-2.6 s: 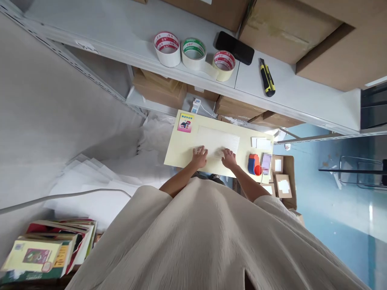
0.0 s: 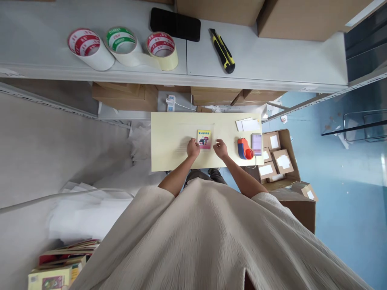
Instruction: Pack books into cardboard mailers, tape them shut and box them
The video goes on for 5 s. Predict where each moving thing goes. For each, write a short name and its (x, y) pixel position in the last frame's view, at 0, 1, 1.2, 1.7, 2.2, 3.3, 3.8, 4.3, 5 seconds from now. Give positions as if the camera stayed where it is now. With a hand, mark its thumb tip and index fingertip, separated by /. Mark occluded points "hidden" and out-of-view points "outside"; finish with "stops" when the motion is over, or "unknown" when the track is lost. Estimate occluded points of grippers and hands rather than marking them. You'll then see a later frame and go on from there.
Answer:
white translucent foam sheet: (200, 140) (204, 138) (202, 137) (192, 138) (192, 138) (166, 130) (170, 136) stops
small yellow and pink book: (204, 139) (205, 139) (203, 138) (193, 140) (192, 139) (166, 131) (170, 136) stops
left hand: (196, 144)/(197, 141) (199, 145)/(202, 141) (204, 142)/(202, 139) (186, 140)/(189, 140) (181, 143)/(180, 141) (164, 144)/(158, 136) (178, 157)/(171, 149) (187, 191)/(179, 185) outside
right hand: (215, 146)/(215, 141) (209, 142)/(209, 140) (207, 136)/(207, 140) (196, 138)/(197, 141) (196, 142)/(198, 140) (177, 142)/(179, 137) (200, 154)/(200, 151) (207, 180)/(206, 177) (137, 283)/(138, 275)

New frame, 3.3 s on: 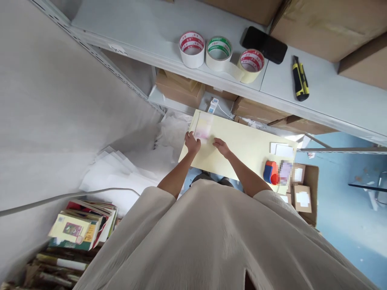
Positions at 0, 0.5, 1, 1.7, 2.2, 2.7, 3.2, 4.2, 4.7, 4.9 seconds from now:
cardboard mailer box with white labels: hidden hidden outside outside outside outside outside (173, 206) (229, 177) (238, 176)
left hand: (197, 140)/(194, 131) (208, 157)/(204, 148) (205, 192)/(200, 183) (125, 279)/(111, 279) outside outside outside (146, 227)/(142, 226) (203, 184)/(201, 182) (211, 174)/(210, 173)
right hand: (210, 142)/(212, 138) (228, 161)/(228, 158) (228, 189)/(227, 186) (139, 261)/(141, 253) outside outside outside (192, 197)/(202, 180) unknown

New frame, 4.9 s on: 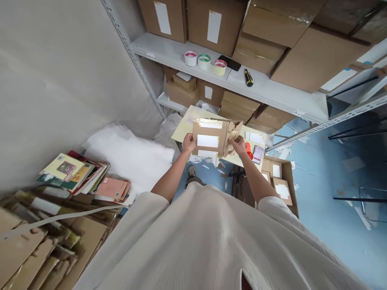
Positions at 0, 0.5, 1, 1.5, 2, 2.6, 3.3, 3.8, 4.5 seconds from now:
cardboard mailer box with white labels: (215, 138) (221, 120) (222, 116) (225, 113) (224, 114) (223, 117) (225, 115) (224, 123) (221, 124)
left hand: (194, 139)/(193, 137) (204, 119)/(205, 116) (209, 110)/(208, 115) (217, 116)/(216, 110) (215, 113)/(215, 113) (214, 114)/(213, 103) (217, 113)/(220, 108) (216, 121)/(220, 117) (219, 128)/(222, 121)
right hand: (229, 138)/(234, 136) (242, 117)/(239, 119) (244, 113)/(235, 116) (234, 116)/(238, 113) (236, 114)/(236, 118) (233, 116)/(240, 114) (235, 117)/(237, 118) (234, 126)/(236, 125) (234, 134)/(236, 132)

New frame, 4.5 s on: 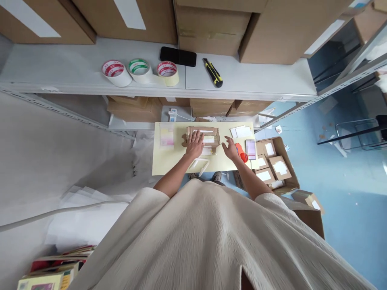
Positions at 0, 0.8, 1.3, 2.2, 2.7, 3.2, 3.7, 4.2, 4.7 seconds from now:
blue and orange tape dispenser: (241, 153) (239, 151) (230, 131) (214, 131) (213, 132) (209, 133) stops
left hand: (204, 144)/(204, 133) (204, 143)/(203, 133) (205, 144)/(205, 133) (200, 127)/(199, 126) (200, 132)/(197, 126) unknown
right hand: (223, 143)/(224, 137) (238, 157)/(238, 159) (234, 131)/(235, 133) (212, 139)/(221, 132) (215, 141)/(220, 133) (213, 141)/(216, 133) stops

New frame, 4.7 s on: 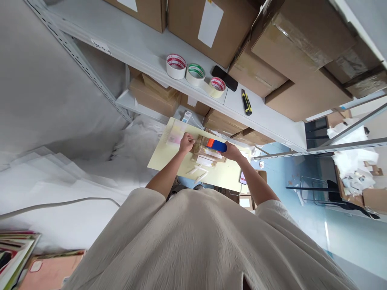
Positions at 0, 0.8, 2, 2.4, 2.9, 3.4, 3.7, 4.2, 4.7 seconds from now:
blue and orange tape dispenser: (217, 146) (215, 145) (217, 146) (228, 150) (248, 158) (243, 159) (237, 158) (233, 157) (234, 160)
left hand: (194, 141)/(191, 137) (196, 145)/(199, 142) (205, 151)/(205, 138) (206, 152)/(206, 139) (204, 151)/(204, 138) (203, 151)/(202, 137) (203, 151)/(203, 137) (205, 153)/(203, 137) (205, 154)/(203, 137)
right hand: (220, 153)/(223, 148) (219, 153)/(222, 147) (222, 155)/(224, 148) (230, 160)/(233, 153) (249, 168)/(251, 161) (249, 169)/(246, 161) (242, 167)/(241, 159) (237, 165)/(235, 156) (233, 163)/(236, 162)

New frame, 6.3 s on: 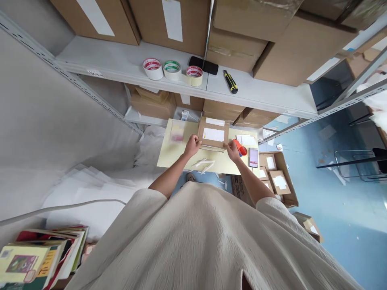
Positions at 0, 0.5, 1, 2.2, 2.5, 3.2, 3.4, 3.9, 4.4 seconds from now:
cardboard mailer box with white labels: (213, 135) (211, 149) (211, 159) (212, 139) (213, 139) (211, 137) (210, 139) stops
white paper strips: (204, 164) (207, 167) (207, 184) hidden hidden hidden hidden hidden hidden
left hand: (199, 142)/(199, 139) (199, 158)/(196, 150) (199, 164)/(193, 158) (196, 138)/(197, 143) (198, 140)/(198, 141) (203, 145)/(204, 139) (202, 147)/(203, 140) (201, 150)/(201, 137) (175, 133)/(171, 129)
right hand: (221, 145)/(224, 144) (219, 160)/(220, 153) (224, 162)/(224, 159) (227, 139)/(224, 138) (225, 140)/(226, 134) (220, 142)/(220, 138) (216, 149)/(219, 135) (215, 153)/(216, 134) (218, 153)/(216, 134)

